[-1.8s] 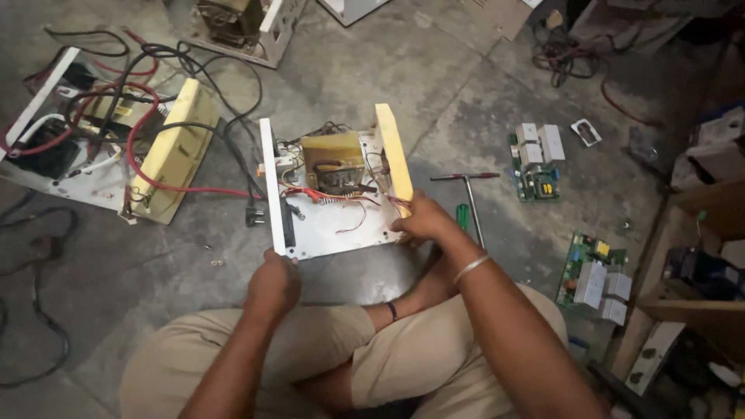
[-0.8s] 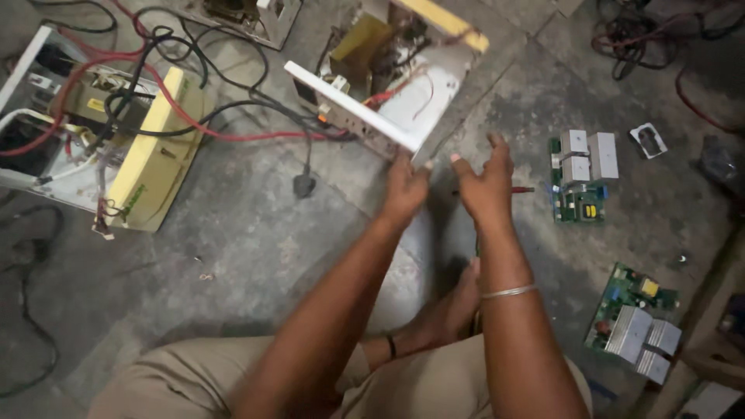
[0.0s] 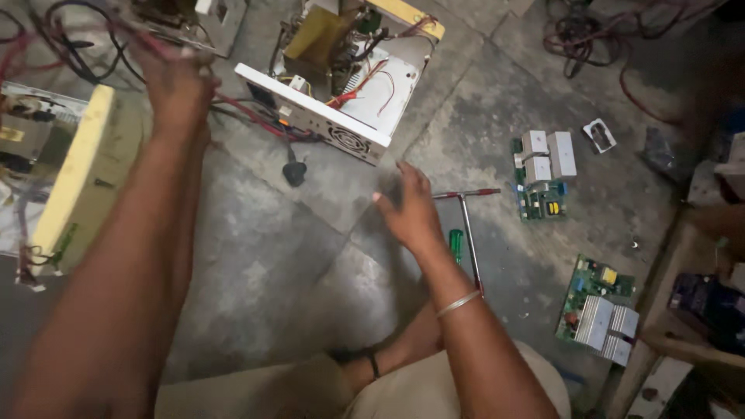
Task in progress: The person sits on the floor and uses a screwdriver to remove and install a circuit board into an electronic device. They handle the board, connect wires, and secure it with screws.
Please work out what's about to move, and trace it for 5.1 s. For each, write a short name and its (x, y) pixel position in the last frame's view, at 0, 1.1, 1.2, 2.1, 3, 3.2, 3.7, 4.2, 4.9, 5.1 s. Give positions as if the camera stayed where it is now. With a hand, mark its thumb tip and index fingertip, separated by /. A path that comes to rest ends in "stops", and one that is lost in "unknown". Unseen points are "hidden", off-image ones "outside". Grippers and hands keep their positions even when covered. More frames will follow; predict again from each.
bunch of red and black cables: (175, 58) (121, 226) (107, 252) (162, 303) (111, 291) (218, 256) (263, 217) (352, 82) (359, 80) (353, 77)
left hand: (203, 68)/(145, 34) (256, 197)/(258, 196) (269, 213)/(268, 212) (159, 288)/(167, 274) (71, 367)/(57, 328) (259, 358)/(243, 298) (284, 265)/(250, 248) outside (458, 76)/(421, 45) (397, 91)/(403, 56)
right hand: (377, 198)/(403, 161) (378, 197)/(396, 167) (377, 193)/(395, 164) (308, 277)/(305, 253) (323, 238)/(328, 227) (348, 198)/(344, 197) (357, 192)/(359, 188) (486, 132)/(468, 133) (407, 149)/(412, 128) (368, 175)/(378, 147)

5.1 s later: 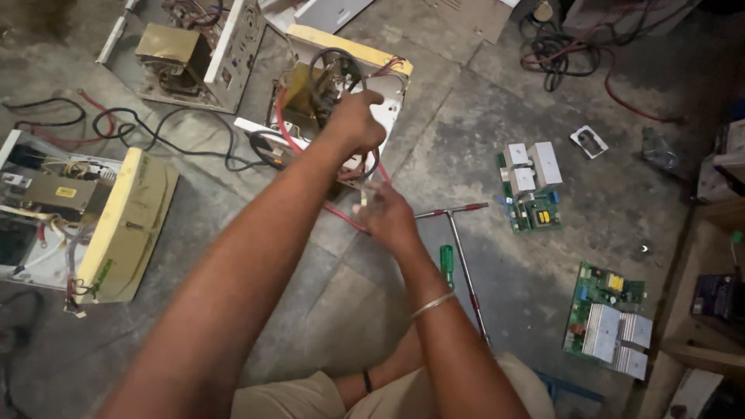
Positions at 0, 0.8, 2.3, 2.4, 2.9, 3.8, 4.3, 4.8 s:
open white and yellow inverter case with brown transformer: (328, 107) (317, 99) (327, 79) stops
open white and yellow inverter case with yellow-labelled transformer: (64, 215) (64, 215) (31, 227) (31, 226) (51, 218) (298, 263) stops
bunch of red and black cables: (332, 122) (331, 105) (370, 80) stops
left hand: (376, 130)/(381, 100) (282, 97)/(267, 90) (132, 240)/(113, 216) (105, 244)/(72, 231) (123, 241)/(107, 229) (390, 268)/(363, 260) (187, 313)/(174, 295) (246, 324)/(242, 308)
right hand: (355, 205)/(363, 179) (393, 186)/(389, 177) (382, 199)/(399, 175) (379, 200)/(393, 176) (375, 203)/(389, 179) (367, 209)/(376, 183) (348, 243)/(366, 215) (366, 312)/(372, 273)

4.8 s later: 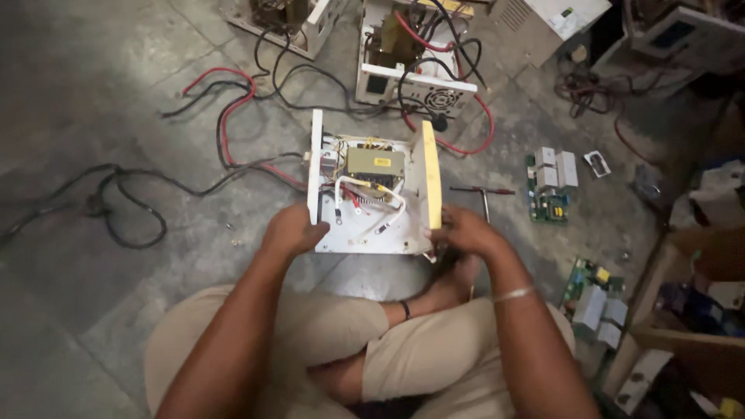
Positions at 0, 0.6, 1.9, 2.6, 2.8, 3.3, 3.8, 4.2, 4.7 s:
open white and yellow inverter case with yellow-labelled transformer: (372, 189) (369, 190) (355, 195) (375, 184) (365, 180) stops
green circuit board with silver heat sinks: (551, 185) (551, 185) (555, 180) (569, 101) (498, 97) (350, 213) (338, 239) (342, 239) (330, 226)
left hand: (325, 228)/(318, 218) (326, 231)/(314, 226) (465, 241)/(473, 258) (416, 233)/(433, 247) (384, 224)/(408, 235) (296, 220)/(345, 219) (259, 214)/(351, 208) (260, 206)/(353, 199) (258, 209)/(328, 202)
right hand: (428, 236)/(430, 212) (431, 233)/(432, 205) (531, 203)/(553, 207) (553, 144)/(542, 149) (487, 175)/(480, 159) (362, 293)/(383, 233) (405, 238)/(398, 226) (394, 248)/(388, 235) (382, 258)/(373, 254)

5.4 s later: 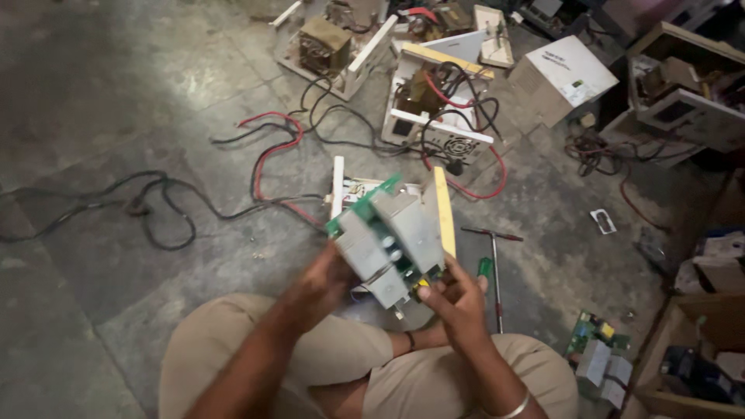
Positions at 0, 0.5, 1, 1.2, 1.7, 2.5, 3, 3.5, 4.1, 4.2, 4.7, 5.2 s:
green circuit board with silver heat sinks: (387, 244) (406, 247) (402, 238) (397, 239) (380, 225) (398, 229) (399, 242) (394, 242) (391, 244) (392, 243) (394, 242) (400, 257)
left hand: (329, 275)/(369, 234) (396, 293)/(386, 238) (387, 280)/(383, 241) (380, 271)/(376, 232) (347, 237)/(356, 210) (334, 238)/(366, 216) (354, 256)/(378, 227) (334, 222)/(365, 223) (330, 218)/(370, 231) (331, 218)/(369, 231) (346, 231)/(369, 229) (381, 271)/(386, 231)
right hand: (420, 291)/(432, 251) (418, 279)/(445, 238) (422, 272)/(457, 232) (427, 271)/(454, 230) (447, 263)/(452, 235) (457, 261)/(453, 238) (466, 260)/(459, 233) (467, 258)/(450, 240) (470, 257)/(452, 247) (470, 256)/(453, 247) (462, 257)/(451, 242) (410, 304)/(450, 234)

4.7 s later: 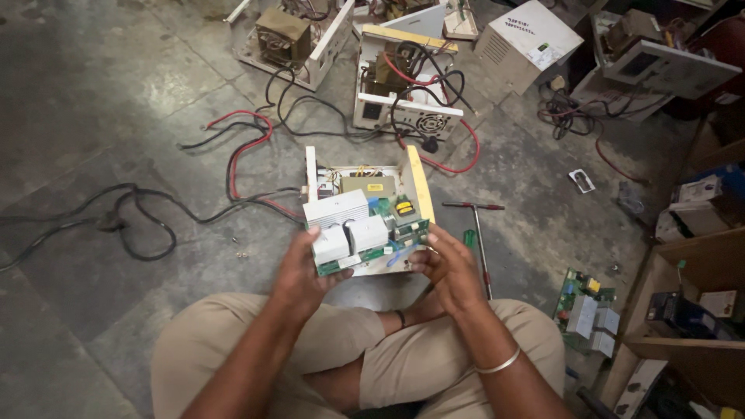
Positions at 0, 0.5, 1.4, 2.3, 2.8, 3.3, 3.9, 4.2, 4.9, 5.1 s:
green circuit board with silver heat sinks: (365, 233) (369, 246) (376, 256) (376, 260) (378, 262) (383, 251) (517, 204) (515, 206) (525, 207) (519, 205)
left hand: (313, 228)/(339, 223) (351, 263)/(354, 222) (351, 254)/(361, 245) (359, 261)/(357, 243) (355, 262)/(360, 248) (328, 240)/(345, 234) (367, 283)/(358, 270) (400, 281)/(397, 270) (426, 272)/(419, 243) (389, 298)/(386, 275)
right hand: (434, 238)/(423, 225) (386, 290)/(413, 216) (380, 305)/(388, 259) (380, 311)/(384, 273) (378, 309)/(380, 268) (390, 293)/(413, 215) (558, 220)/(534, 199) (556, 209)/(537, 197) (558, 209)/(540, 199) (553, 206)/(536, 198)

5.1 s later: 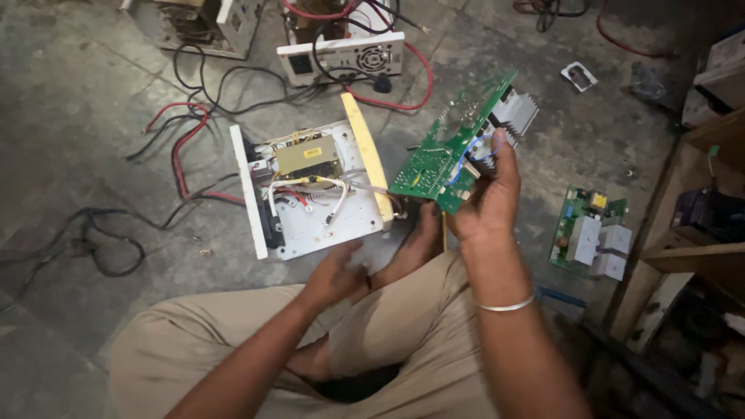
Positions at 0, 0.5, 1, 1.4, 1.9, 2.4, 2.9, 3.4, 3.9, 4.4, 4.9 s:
green circuit board with silver heat sinks: (462, 142) (444, 152) (430, 162) (399, 208) (349, 283) (347, 276) (329, 263) (314, 264) (313, 262) (319, 265) (325, 267)
left hand: (358, 264)/(354, 239) (307, 211)/(303, 202) (319, 203)/(321, 198) (314, 201)/(320, 190) (310, 198)/(316, 189) (306, 184)/(317, 182) (267, 160)/(306, 165) (267, 155)/(309, 161) (281, 152)/(318, 163) (277, 152)/(313, 159) (276, 153)/(308, 157)
right hand: (501, 136)/(484, 128) (475, 141)/(458, 133) (451, 153)/(439, 146) (407, 212)/(399, 176) (362, 319)/(333, 248) (360, 317)/(330, 251) (345, 298)/(307, 247) (331, 299)/(297, 246) (334, 292)/(296, 241) (337, 292)/(303, 235) (346, 300)/(316, 239)

